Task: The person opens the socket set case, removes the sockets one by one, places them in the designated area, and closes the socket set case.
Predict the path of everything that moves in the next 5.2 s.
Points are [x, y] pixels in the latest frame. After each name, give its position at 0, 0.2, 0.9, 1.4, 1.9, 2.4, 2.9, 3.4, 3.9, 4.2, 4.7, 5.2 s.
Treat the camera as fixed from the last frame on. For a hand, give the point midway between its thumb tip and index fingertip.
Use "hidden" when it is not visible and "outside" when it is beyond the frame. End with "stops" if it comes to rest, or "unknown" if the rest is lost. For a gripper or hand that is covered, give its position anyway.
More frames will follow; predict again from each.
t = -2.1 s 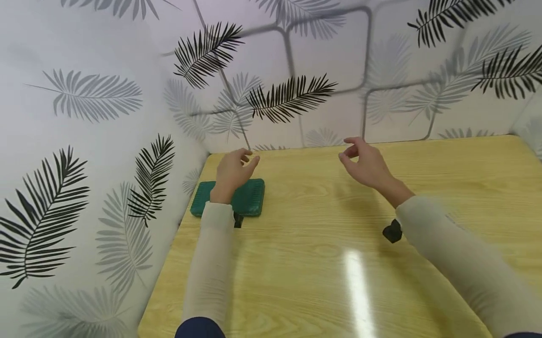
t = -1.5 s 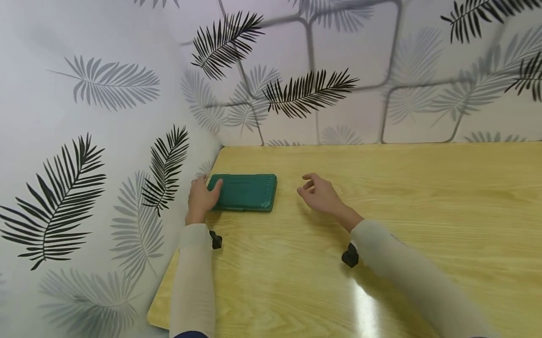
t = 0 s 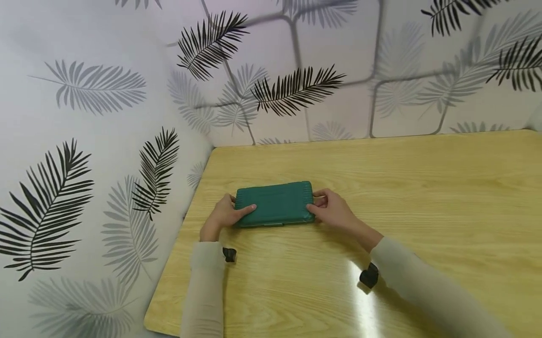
green plastic socket set case: [274, 204] [286, 206] [323, 210] [345, 217] [364, 222] [367, 223] [367, 223] [366, 223] [366, 222] [367, 222] [370, 224] [370, 225]
left hand: [248, 201] [258, 203] [288, 206] [306, 212] [318, 218] [320, 218] [323, 218] [329, 218] stops
right hand: [308, 197] [318, 200] [355, 206] [380, 213] [401, 220] [404, 221] [398, 216] [383, 227] [366, 234] [362, 232] [369, 228] [368, 234]

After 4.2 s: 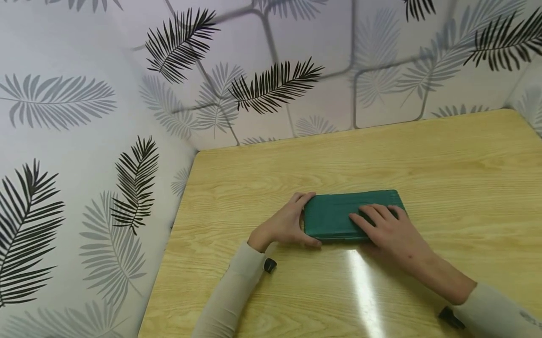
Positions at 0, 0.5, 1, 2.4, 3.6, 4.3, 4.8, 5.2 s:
green plastic socket set case: [354, 216] [357, 217] [357, 219] [357, 247] [361, 246] stops
left hand: [316, 213] [319, 215] [318, 216] [311, 253] [324, 262] stops
right hand: [350, 226] [356, 221] [356, 227] [357, 220] [347, 184] [345, 187] [346, 188] [352, 186]

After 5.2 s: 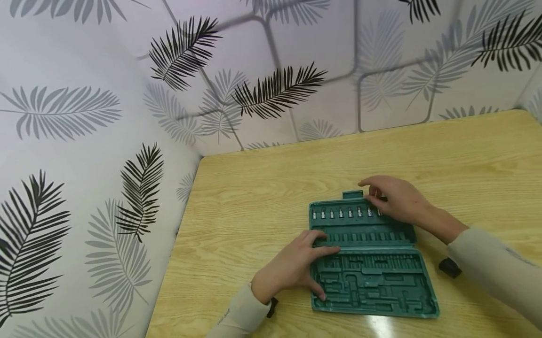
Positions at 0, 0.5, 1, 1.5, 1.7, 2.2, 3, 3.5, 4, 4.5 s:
right hand: [357, 190] [383, 203] [381, 208] [380, 208] [381, 210] [387, 203] [418, 203] stops

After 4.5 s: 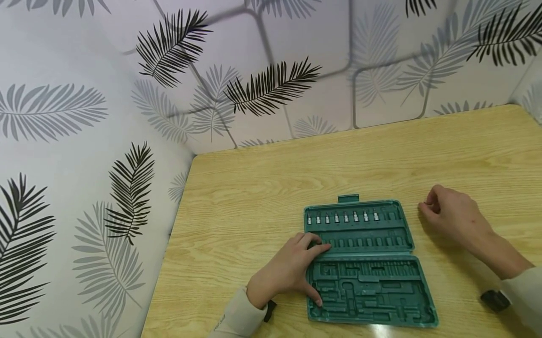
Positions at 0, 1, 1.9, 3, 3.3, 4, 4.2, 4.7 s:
small silver bit socket: [376, 216] [376, 216] [374, 215] [375, 210] [375, 211] [399, 196] [410, 196] [425, 194]
right hand: [414, 204] [383, 200] [366, 208] [366, 206] [366, 206] [387, 191] [396, 190] [412, 189]

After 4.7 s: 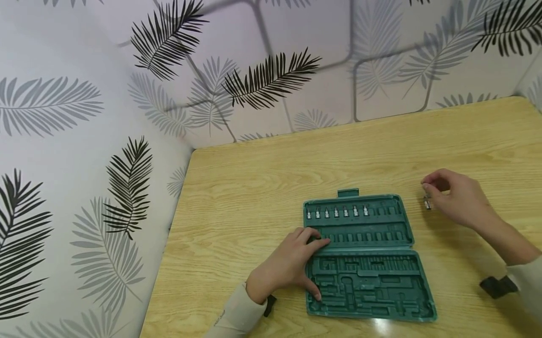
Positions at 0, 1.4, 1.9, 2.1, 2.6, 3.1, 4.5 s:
small silver bit socket: [425, 189] [433, 203] stops
right hand: [412, 184] [419, 193] [419, 187] [410, 186] [372, 192] [361, 198] [356, 204]

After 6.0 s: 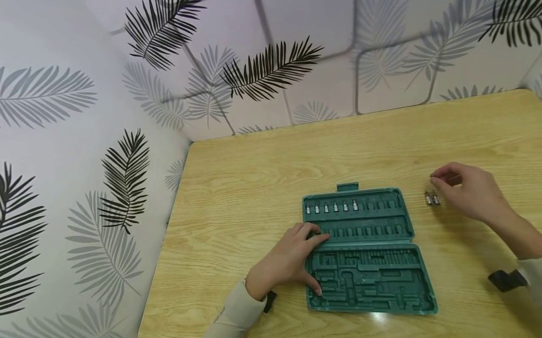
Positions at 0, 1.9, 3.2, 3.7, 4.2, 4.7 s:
small silver bit socket: [434, 184] [441, 195] stops
right hand: [420, 179] [426, 183] [427, 186] [427, 183] [401, 181] [363, 185]

